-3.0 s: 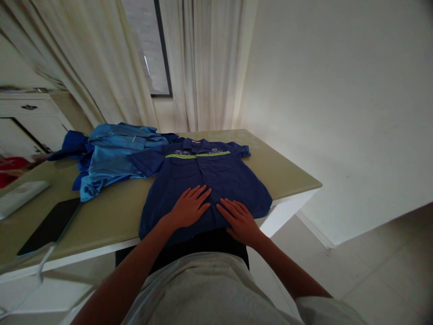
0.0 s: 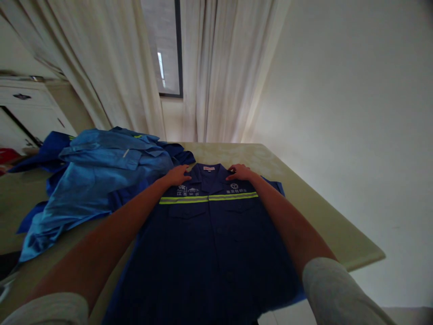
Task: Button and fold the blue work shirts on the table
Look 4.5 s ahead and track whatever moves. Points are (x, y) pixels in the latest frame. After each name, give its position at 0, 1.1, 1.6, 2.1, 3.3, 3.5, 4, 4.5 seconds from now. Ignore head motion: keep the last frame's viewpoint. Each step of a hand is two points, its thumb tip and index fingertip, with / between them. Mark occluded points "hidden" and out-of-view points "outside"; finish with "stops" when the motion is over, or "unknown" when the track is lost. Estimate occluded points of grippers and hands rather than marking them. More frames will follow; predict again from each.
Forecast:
navy work shirt with yellow stripe: (213, 233) (216, 242) (217, 241) (215, 241) (217, 242) stops
left hand: (191, 177)/(189, 168) (165, 193)/(165, 188) (167, 181)/(167, 178) (149, 169)/(153, 167) (176, 181)/(176, 178) (176, 184)/(176, 183) (171, 185)/(168, 188) (174, 181)/(169, 185)
right hand: (226, 179)/(228, 170) (266, 187)/(257, 184) (215, 205)/(208, 186) (200, 215)/(196, 193) (198, 213)/(195, 207) (198, 214)/(196, 214) (199, 211)/(200, 213) (206, 195)/(210, 200)

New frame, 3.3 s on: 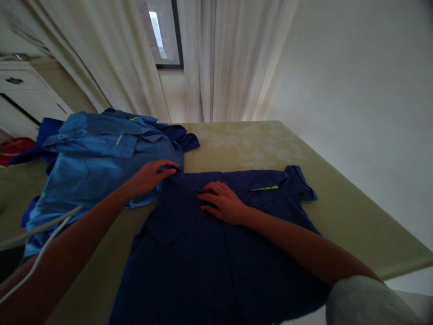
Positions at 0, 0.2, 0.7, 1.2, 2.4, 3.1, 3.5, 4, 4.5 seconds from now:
left hand: (175, 171)/(176, 167) (175, 175)/(177, 172) (170, 175)/(169, 178) (175, 170)/(171, 174) (140, 215)/(165, 204) (143, 219)/(154, 223) (180, 221)/(183, 219) (173, 231)/(184, 215) (183, 175)/(187, 173)
right hand: (202, 207)/(199, 199) (202, 208)/(201, 207) (203, 205)/(204, 207) (212, 185)/(216, 192) (207, 199)/(213, 202) (200, 209)/(199, 204) (202, 206)/(196, 198) (202, 205)/(191, 193) (202, 206)/(190, 191)

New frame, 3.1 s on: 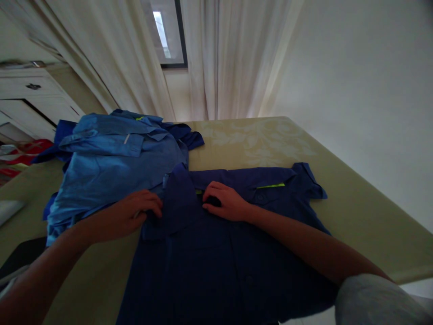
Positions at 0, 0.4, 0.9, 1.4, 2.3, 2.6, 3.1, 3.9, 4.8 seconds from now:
navy work shirt with yellow stripe: (230, 239) (231, 239) (230, 240) (230, 239) (230, 238) (229, 236) (227, 225) (228, 229) (227, 229)
left hand: (151, 215)/(161, 218) (186, 217)/(188, 216) (180, 226)/(190, 212) (188, 173)/(192, 171) (193, 175)/(191, 173) (190, 171)/(190, 168) (189, 158)/(190, 156) (169, 200)/(174, 185) (174, 193)/(183, 190)
right hand: (205, 206)/(204, 201) (207, 203)/(201, 195) (207, 202)/(196, 190) (207, 203)/(196, 188) (204, 201)/(197, 187) (230, 180)/(231, 166) (259, 162)/(262, 161) (213, 184)/(214, 167) (295, 156)/(307, 153)

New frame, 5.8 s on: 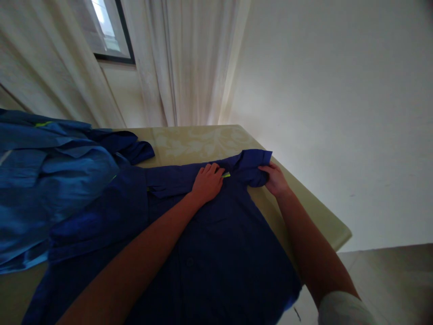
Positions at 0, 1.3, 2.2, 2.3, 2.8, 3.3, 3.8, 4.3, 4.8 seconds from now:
left hand: (223, 178)/(225, 170) (208, 171)/(216, 164) (219, 162)/(218, 165) (219, 164)/(219, 165) (215, 165)/(215, 165) (216, 170)/(211, 174) (215, 176)/(211, 178) (215, 168)/(214, 166) (221, 169)/(220, 168)
right hand: (256, 167)/(257, 162) (224, 194)/(219, 180) (226, 192)/(226, 178) (230, 199)/(227, 178) (241, 190)/(231, 182) (241, 188)/(234, 187) (239, 185)/(231, 184) (236, 192)/(234, 191) (223, 190)/(227, 190)

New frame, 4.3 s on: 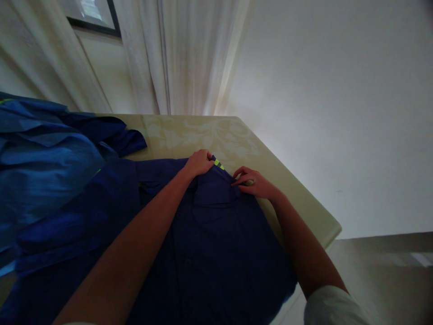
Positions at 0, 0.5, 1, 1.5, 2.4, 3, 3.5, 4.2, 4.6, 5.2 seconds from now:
navy work shirt with yellow stripe: (179, 244) (182, 245) (181, 255) (181, 266) (182, 270) (170, 266) outside outside hidden (155, 287)
left hand: (213, 163)/(211, 160) (219, 164)/(217, 162) (216, 176)/(217, 169) (220, 205)/(215, 203) (217, 228)/(218, 222) (125, 194)/(116, 172) outside outside unknown
right hand: (235, 189)/(232, 187) (222, 186)/(226, 186) (234, 197)/(232, 195) (234, 184)/(235, 183) (237, 181)/(236, 174) (208, 195)/(209, 170) (282, 261)/(277, 238) outside/(275, 307) outside/(351, 302) (258, 219)/(259, 203)

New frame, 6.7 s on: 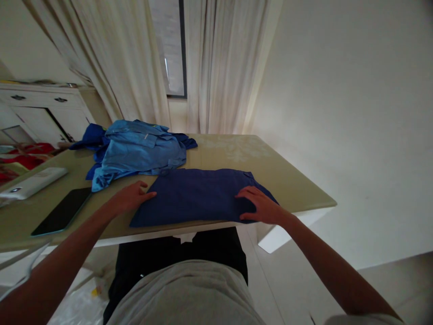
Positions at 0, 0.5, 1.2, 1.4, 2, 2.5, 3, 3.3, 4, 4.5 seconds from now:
navy work shirt with yellow stripe: (203, 196) (228, 193) (269, 168) (269, 156) (264, 150) stops
light blue work shirt: (137, 151) (137, 151) (137, 151) (137, 151) (138, 149) (139, 147) (200, 168) (203, 185) (207, 191) (206, 183)
left hand: (154, 194)/(148, 194) (189, 231)/(188, 233) (208, 230)/(208, 234) (198, 202)/(197, 208) (161, 163)/(163, 162) (166, 155)/(168, 159) (203, 191)/(210, 193) (172, 165)/(166, 162) (183, 147)/(184, 155) (190, 145)/(192, 139)
right hand: (241, 215)/(236, 196) (272, 180)/(264, 177) (254, 179)/(251, 175) (254, 165)/(252, 163) (224, 161)/(223, 157) (209, 160)/(208, 159) (223, 148)/(219, 151) (221, 159)/(219, 156) (218, 165)/(216, 157) (218, 155)/(218, 149)

